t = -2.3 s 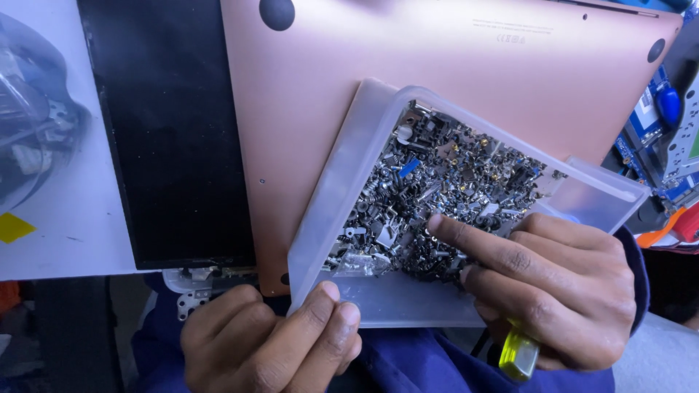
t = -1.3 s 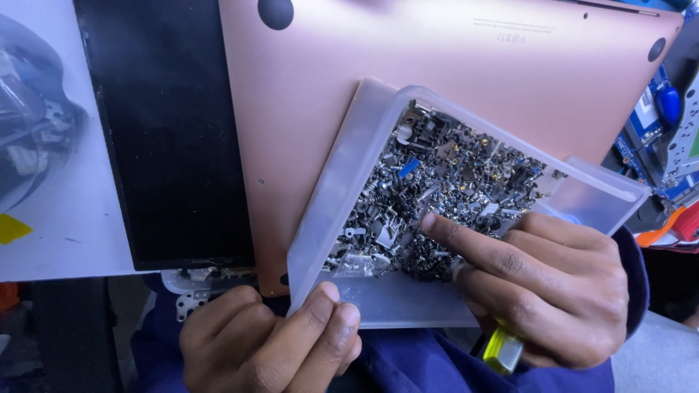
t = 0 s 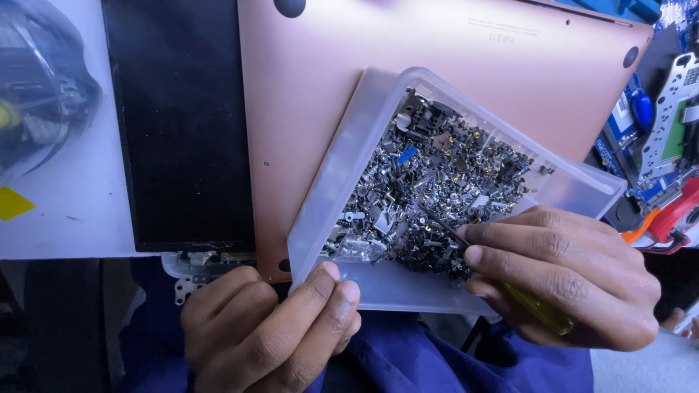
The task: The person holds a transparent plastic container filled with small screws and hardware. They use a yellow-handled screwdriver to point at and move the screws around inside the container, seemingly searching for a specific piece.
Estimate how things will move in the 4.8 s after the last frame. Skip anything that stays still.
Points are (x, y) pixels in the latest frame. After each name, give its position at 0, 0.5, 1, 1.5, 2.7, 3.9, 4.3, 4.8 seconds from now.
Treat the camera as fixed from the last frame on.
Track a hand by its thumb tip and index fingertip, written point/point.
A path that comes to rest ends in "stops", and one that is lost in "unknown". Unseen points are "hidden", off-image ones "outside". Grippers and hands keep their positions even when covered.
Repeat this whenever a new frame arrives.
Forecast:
yellow-handled screwdriver: (516, 293) (525, 290) (546, 308) outside outside outside outside outside
left hand: (360, 306)/(353, 293) (359, 303)/(353, 293) (356, 313)/(352, 296) outside outside outside outside (233, 361)/(214, 336)
right hand: (468, 279)/(473, 255) (479, 285)/(483, 251) (506, 306)/(503, 266) outside outside outside outside outside

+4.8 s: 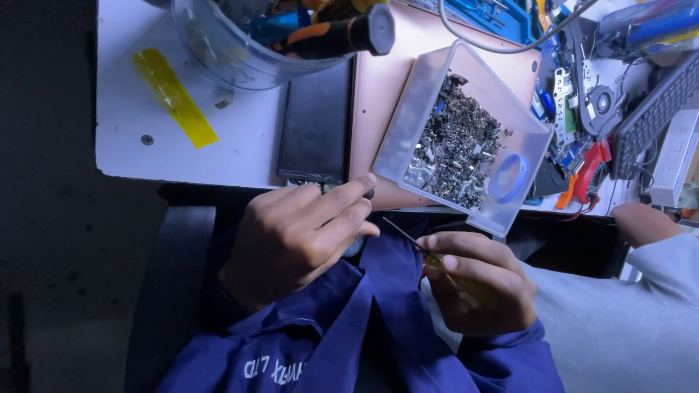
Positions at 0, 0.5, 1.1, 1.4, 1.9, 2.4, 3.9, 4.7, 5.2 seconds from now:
yellow-handled screwdriver: (439, 263) (412, 240) (395, 230) (398, 233) (377, 232) (371, 236) (372, 247) (370, 253) (536, 258)
left hand: (381, 217)/(367, 203) (360, 177)/(325, 203) (349, 174)/(344, 171) (349, 173)/(344, 170) (346, 175)/(338, 176) (341, 176)/(331, 188) (340, 178)/(343, 167) (348, 180)/(345, 169) (377, 188)/(374, 193)
right hand: (429, 272)/(451, 265) (406, 248)/(421, 244) (388, 237)/(405, 233) (387, 237)/(408, 228) (367, 253)/(387, 233) (380, 247)/(381, 225) (379, 264)/(367, 260) (361, 271)/(374, 259) (525, 275)/(560, 276)

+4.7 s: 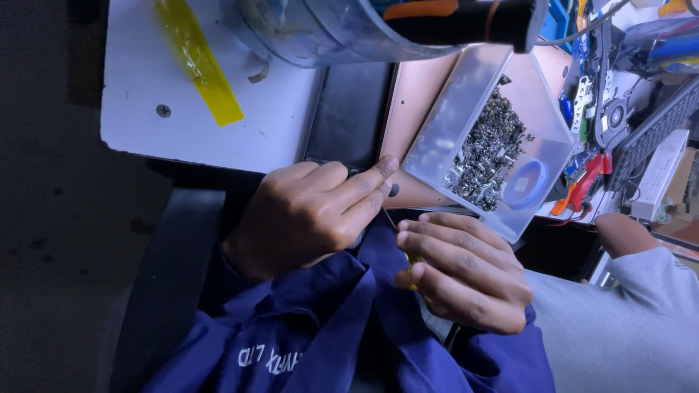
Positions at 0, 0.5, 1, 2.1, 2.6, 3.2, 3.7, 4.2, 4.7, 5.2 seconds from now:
clear plastic container of screws: (488, 144) (488, 144) (488, 144) (491, 142) (491, 145) (484, 155) (480, 159) (485, 154) (487, 148) (484, 145)
yellow-handled screwdriver: (411, 262) (568, 277) (647, 228) (501, 174) (496, 174) (626, 150) (659, 139) (570, 168) (635, 180) (590, 183)
left hand: (390, 180)/(386, 167) (418, 192)/(413, 196) (490, 232)/(483, 223) (514, 216)/(499, 209) (514, 219)/(503, 209) (512, 226)/(500, 217) (505, 228)/(497, 220) (507, 223)/(496, 216) (508, 217)/(494, 212) (506, 219)/(493, 210)
right hand: (399, 279)/(415, 269) (554, 292)/(594, 298) (616, 215)/(628, 206) (507, 132)/(501, 140) (505, 136)/(500, 150) (618, 163)/(591, 165) (651, 150)/(623, 154) (574, 134)/(552, 139) (608, 171)/(582, 146) (588, 173)/(571, 181)

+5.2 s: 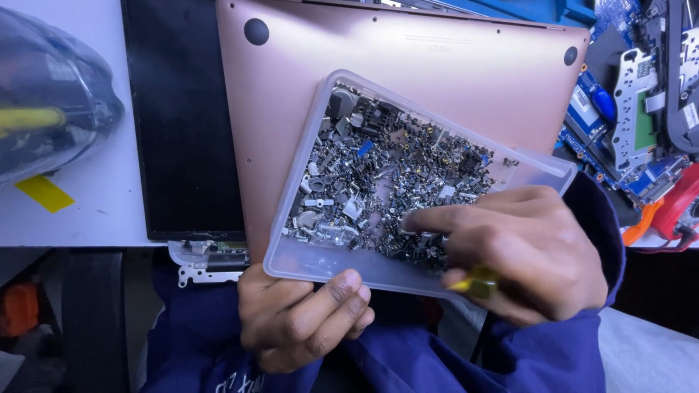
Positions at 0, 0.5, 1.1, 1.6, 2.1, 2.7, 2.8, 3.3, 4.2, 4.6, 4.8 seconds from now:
clear plastic container of screws: (406, 188) (402, 184) (399, 181) (399, 177) (398, 177) (398, 175) (399, 176) (404, 175) stops
yellow-handled screwdriver: (474, 285) (432, 273) (429, 278) (442, 287) (443, 280) (422, 289) (444, 287) (432, 288) (435, 296) (441, 287) (429, 286)
left hand: (367, 315)/(365, 296) (362, 313)/(363, 298) (360, 312)/(361, 297) (360, 310)/(361, 294) (360, 308)/(359, 294) (358, 308)/(360, 294) (359, 309)/(360, 293) (368, 302)/(364, 292) (367, 304)/(365, 291) (368, 295)/(362, 286) (368, 292)/(362, 284)
right hand: (452, 276)/(465, 269) (429, 280)/(420, 252) (425, 283)/(414, 256) (440, 288)/(426, 265) (438, 276)/(426, 261) (433, 295)/(412, 266) (445, 287)/(429, 263) (434, 288)/(412, 262) (441, 297)/(414, 268) (438, 285)/(417, 268) (432, 285)/(412, 266)

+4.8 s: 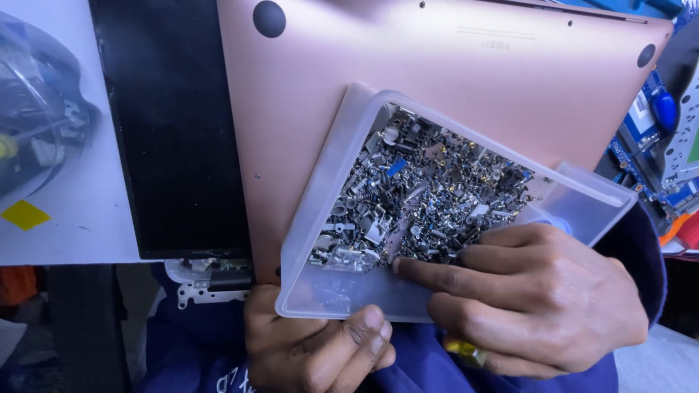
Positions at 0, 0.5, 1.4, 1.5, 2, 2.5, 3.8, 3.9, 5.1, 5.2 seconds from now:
yellow-handled screwdriver: (463, 349) (476, 345) (490, 358) (483, 354) (495, 340) (496, 350) (491, 340) (482, 336) (491, 335) (481, 331)
left hand: (390, 347)/(382, 334) (386, 364)/(377, 346) outside/(353, 366) (346, 392)/(340, 386) (344, 370)/(351, 383) (342, 374)/(350, 384) (333, 390)/(348, 386) (338, 381)/(349, 385) stops
right hand: (473, 360)/(439, 313) (487, 357)/(443, 310) (494, 362)/(454, 319) (489, 359)/(447, 317) (491, 338)/(464, 305) (498, 345)/(469, 319) (483, 329)/(469, 309) (469, 311)/(459, 301) (483, 329)/(461, 296) (472, 315)/(451, 294)

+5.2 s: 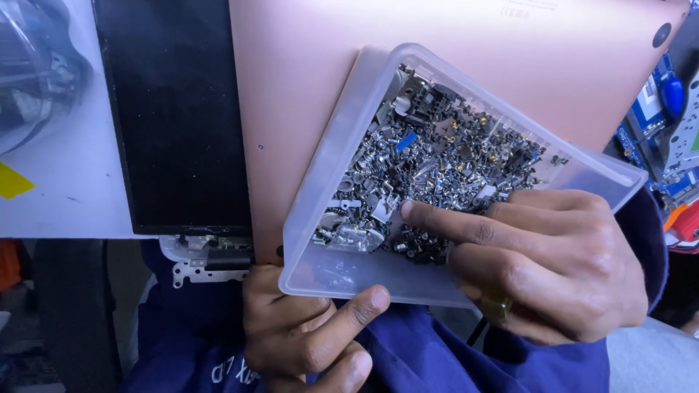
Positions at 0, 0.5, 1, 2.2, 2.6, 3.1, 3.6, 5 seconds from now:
yellow-handled screwdriver: (494, 306) (504, 313) (486, 311) (491, 321) (481, 326) (466, 327) (476, 339) (485, 336)
left hand: (348, 360)/(357, 361) (348, 355)/(357, 361) (347, 358)/(358, 359) (352, 347)/(358, 360) (349, 342)/(353, 363) (348, 366)/(359, 345) (350, 371)/(362, 355) (351, 366)/(360, 330)
right hand: (487, 289)/(461, 271) (501, 304)/(475, 277) (486, 303)/(456, 272) (480, 304)/(458, 277) (485, 323)/(458, 281) (465, 331)/(442, 288) (479, 332)/(448, 300) (483, 321)/(457, 293)

